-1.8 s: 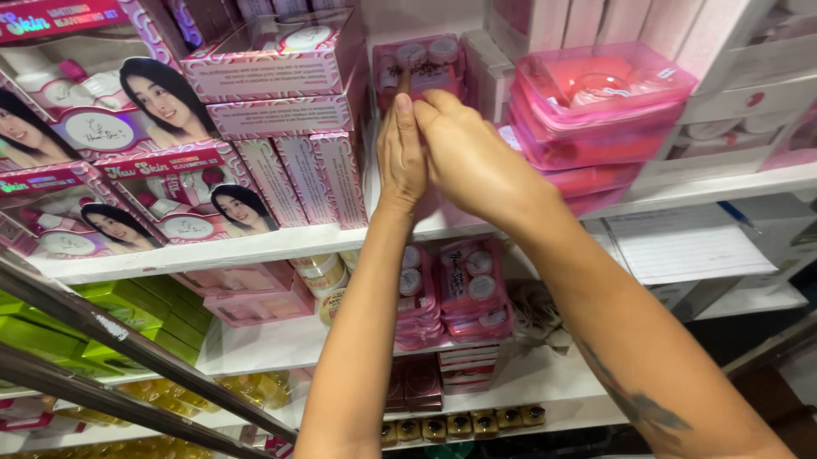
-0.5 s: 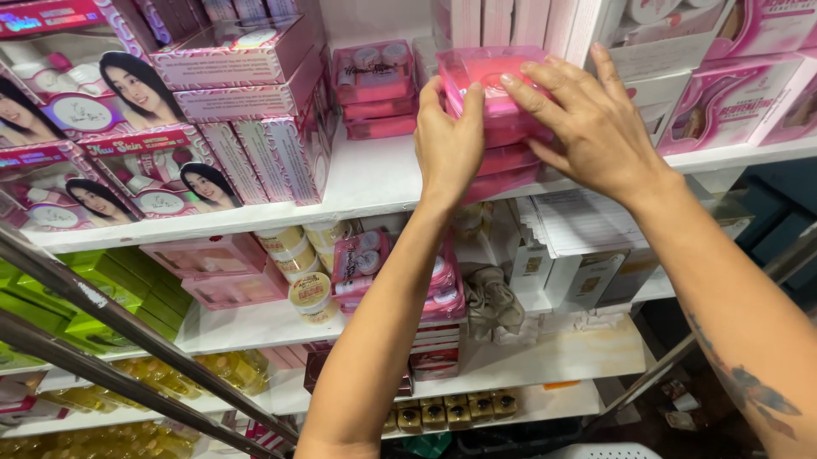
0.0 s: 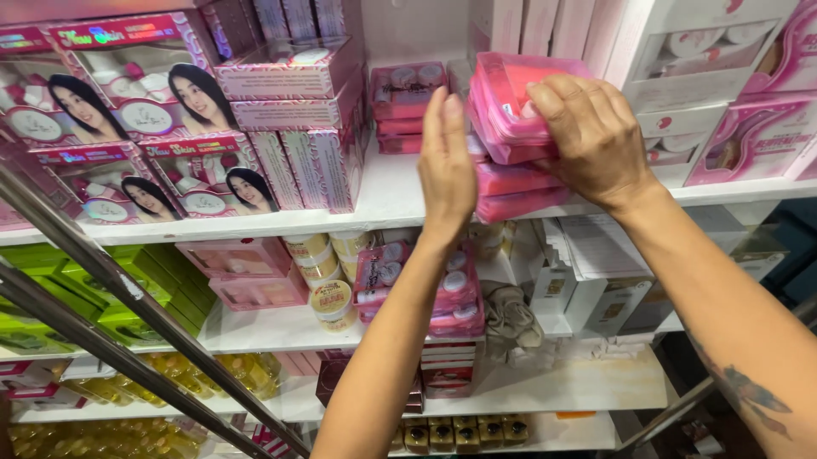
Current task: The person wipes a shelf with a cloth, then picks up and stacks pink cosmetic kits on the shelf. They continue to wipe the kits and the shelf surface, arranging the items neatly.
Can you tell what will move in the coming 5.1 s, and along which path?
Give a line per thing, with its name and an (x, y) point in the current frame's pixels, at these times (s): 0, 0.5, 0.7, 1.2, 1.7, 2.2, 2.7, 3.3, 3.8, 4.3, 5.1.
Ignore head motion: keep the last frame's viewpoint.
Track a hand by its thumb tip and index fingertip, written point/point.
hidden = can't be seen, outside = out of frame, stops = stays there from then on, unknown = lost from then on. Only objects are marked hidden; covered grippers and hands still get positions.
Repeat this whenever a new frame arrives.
pink cosmetic kit pouch: (534, 92) (403, 26) (404, 40) (393, 64) (397, 61) (393, 58) (394, 50) stops
pink cosmetic kit pouch: (517, 143) (400, 65) (394, 73) (382, 93) (388, 87) (377, 77) (401, 77) stops
pink cosmetic kit pouch: (517, 176) (517, 176) (517, 176) (517, 176) (517, 176) (517, 176) (517, 176) (500, 150) (484, 161) (484, 157) (397, 6)
pink cosmetic kit pouch: (521, 204) (521, 204) (521, 204) (521, 204) (521, 204) (521, 204) (521, 204) (521, 204) (481, 196) (467, 190) (388, 33)
left hand: (450, 106)/(441, 87) (415, 148)/(420, 131) (424, 148)/(428, 141) (429, 152)/(433, 147) (428, 133)/(424, 98) (437, 134)/(425, 111) (439, 129)/(430, 90) (491, 180)/(443, 138) (462, 193)/(436, 167) (420, 174)/(409, 150) (452, 145)/(407, 78)
right hand: (528, 153)/(534, 86) (433, 85)/(410, 6) (426, 80)/(403, 23) (401, 105)/(385, 52) (403, 79)/(386, 52) (395, 86)/(379, 60) (464, 125)/(462, 70) (509, 175)/(494, 156) (504, 205)/(482, 151) (489, 203)/(462, 148) (412, 43)/outside

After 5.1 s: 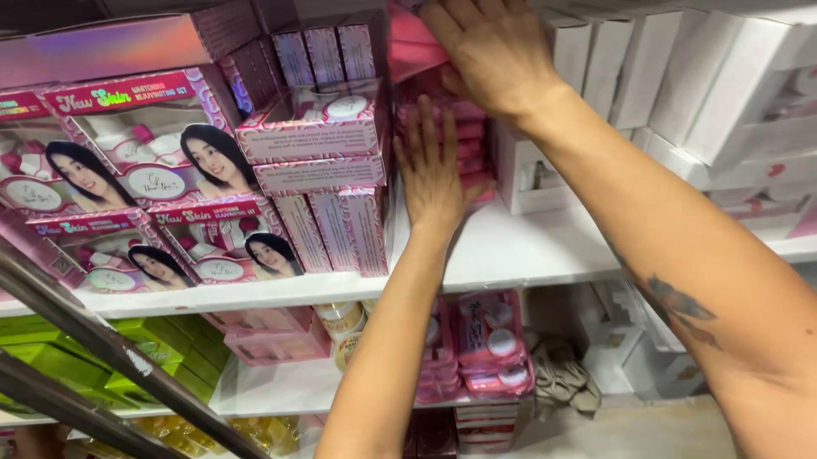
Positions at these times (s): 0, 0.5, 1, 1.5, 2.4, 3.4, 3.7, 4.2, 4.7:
pink cosmetic kit pouch: (428, 26) (432, 40) (437, 45) (453, 36) (453, 36) (447, 53) (432, 38) stops
pink cosmetic kit pouch: (419, 59) (427, 74) (429, 83) (451, 73) (451, 73) (433, 93) (429, 72) stops
left hand: (490, 180)/(438, 107) (496, 169)/(430, 97) (487, 147)/(443, 82) (451, 134)/(460, 93) (448, 151)/(459, 107) (441, 164)/(436, 117) (425, 168)/(417, 113) (457, 193)/(412, 121) (471, 134)/(423, 80)
right hand: (449, 71)/(435, 17) (428, 89)/(431, 16) (444, 76)/(445, 20) (492, 209)/(480, 190) (478, 184)/(480, 190) (478, 99)/(463, 40) (464, 82)/(437, 20) unknown

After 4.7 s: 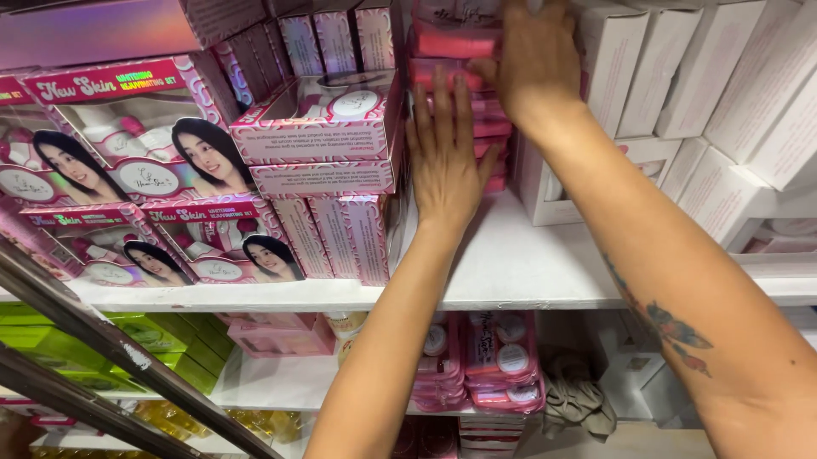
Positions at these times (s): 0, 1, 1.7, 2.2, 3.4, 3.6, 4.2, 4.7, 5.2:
pink cosmetic kit pouch: (453, 74) (454, 70) (472, 81) (459, 76) (451, 84) (448, 79) (446, 83) (451, 88) (452, 94)
left hand: (498, 141)/(448, 79) (491, 98)/(445, 46) (504, 117)/(437, 70) (505, 162)/(422, 120) (512, 171)/(413, 126) (513, 166)/(422, 115) (509, 176)/(428, 106) (516, 155)/(425, 101) (509, 106)/(419, 53)
right hand: (478, 67)/outside (487, 50)/(504, 25) (487, 53)/(555, 0) (486, 43)/(505, 28) (474, 57)/outside (475, 56)/(483, 5) (468, 62)/(465, 17) (474, 70)/outside (485, 32)/(503, 22)

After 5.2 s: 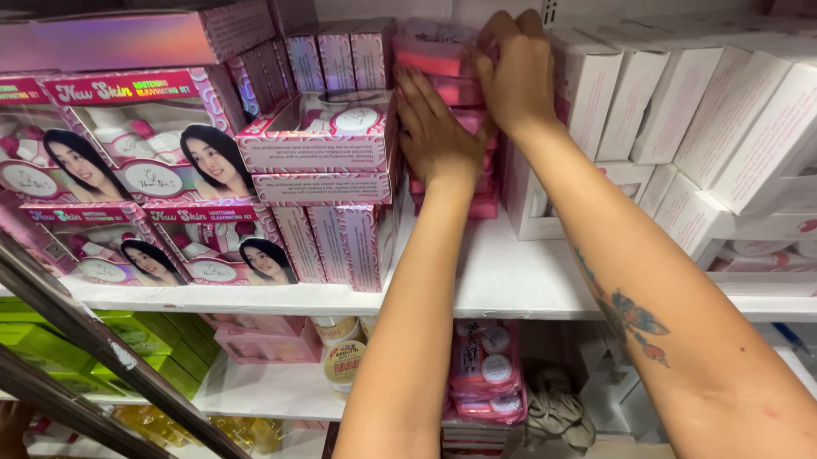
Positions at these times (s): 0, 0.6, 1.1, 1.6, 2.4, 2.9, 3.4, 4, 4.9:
pink cosmetic kit pouch: (437, 46) (438, 51) (441, 57) (442, 63) (542, 158) (604, 275) (610, 315) stops
pink cosmetic kit pouch: (452, 91) (452, 91) (452, 91) (452, 91) (452, 91) (452, 91) (452, 91) (437, 87) (538, 131)
left hand: (493, 121)/(409, 69) (499, 165)/(430, 107) (494, 180)/(433, 117) (489, 202)/(437, 136) (474, 193)/(453, 156) (523, 218)/(507, 199) (474, 190)/(433, 145) (466, 182)/(431, 130) (423, 164)/(410, 134)
right hand: (471, 52)/(488, 43) (464, 86)/(485, 15) (469, 116)/(486, 37) (464, 126)/(458, 51) (573, 172)/(575, 128) (622, 305)/(618, 256) (492, 120)/(519, 93) (452, 92)/(497, 75) (556, 151)/(555, 102)

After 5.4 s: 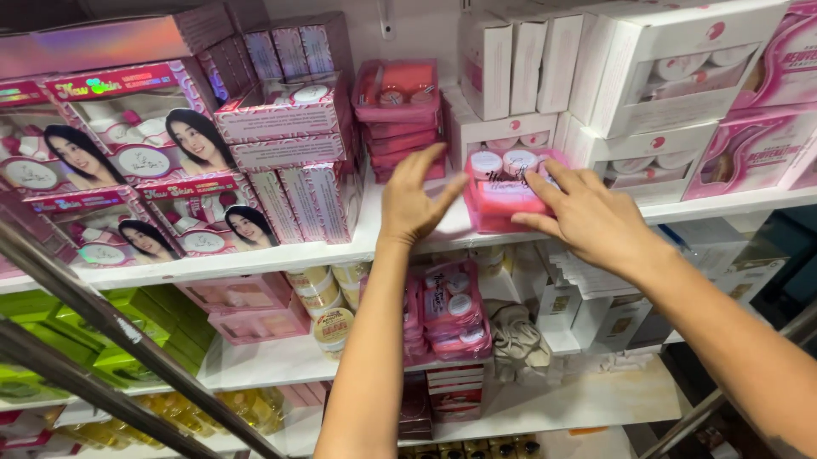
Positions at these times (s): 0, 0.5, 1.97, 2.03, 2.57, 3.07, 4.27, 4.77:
pink cosmetic kit pouch: (397, 89) (397, 89) (488, 137) (491, 139) (528, 161) (466, 176) stops
pink cosmetic kit pouch: (401, 128) (401, 128) (401, 128) (401, 128) (401, 128) (382, 108) (381, 88) (495, 123)
pink cosmetic kit pouch: (513, 181) (505, 202) stops
left hand: (452, 169)/(432, 145) (430, 169)/(402, 137) (457, 177)/(387, 125) (474, 189)/(409, 130) (501, 172)/(488, 137) (388, 159)/(364, 166) (370, 145)/(345, 116) (424, 164)/(402, 117)
right hand: (522, 224)/(530, 170) (429, 152)/(420, 113) unknown

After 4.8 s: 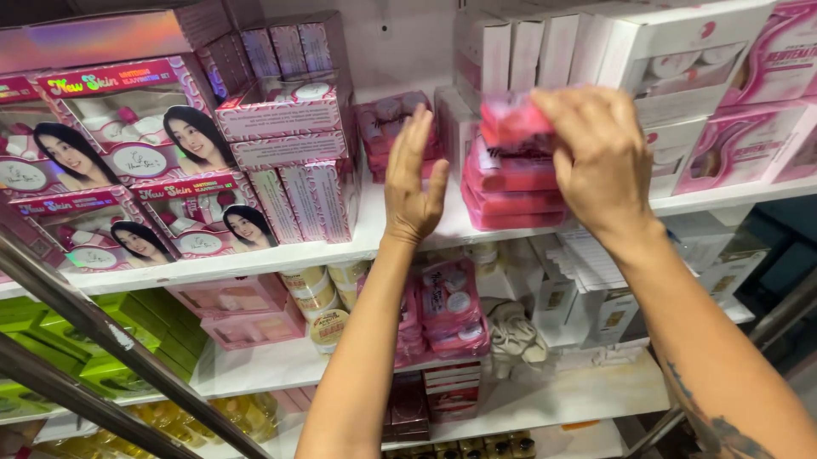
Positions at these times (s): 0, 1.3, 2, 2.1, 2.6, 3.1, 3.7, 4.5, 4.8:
pink cosmetic kit pouch: (521, 120) (534, 137) stops
bunch of pink cosmetic kit pouches: (393, 134) (395, 126) (396, 132) (398, 133) (403, 126) (394, 151) (384, 138) (389, 143) (394, 143)
left hand: (447, 161)/(425, 114) (372, 132)/(374, 158) (387, 140)/(367, 162) (383, 135)/(369, 164) (395, 140)/(380, 147) (408, 187)/(344, 147) (407, 182)/(395, 138) (424, 182)/(409, 140) (423, 194)/(426, 142)
right hand: (561, 141)/(537, 98) (394, 151)/(424, 118) (405, 140)/(430, 128) (408, 141)/(432, 129) (413, 140)/(437, 133) (412, 161)/(410, 154) (406, 135)/(421, 122) (412, 166)/(419, 107) (510, 189)/(553, 104)

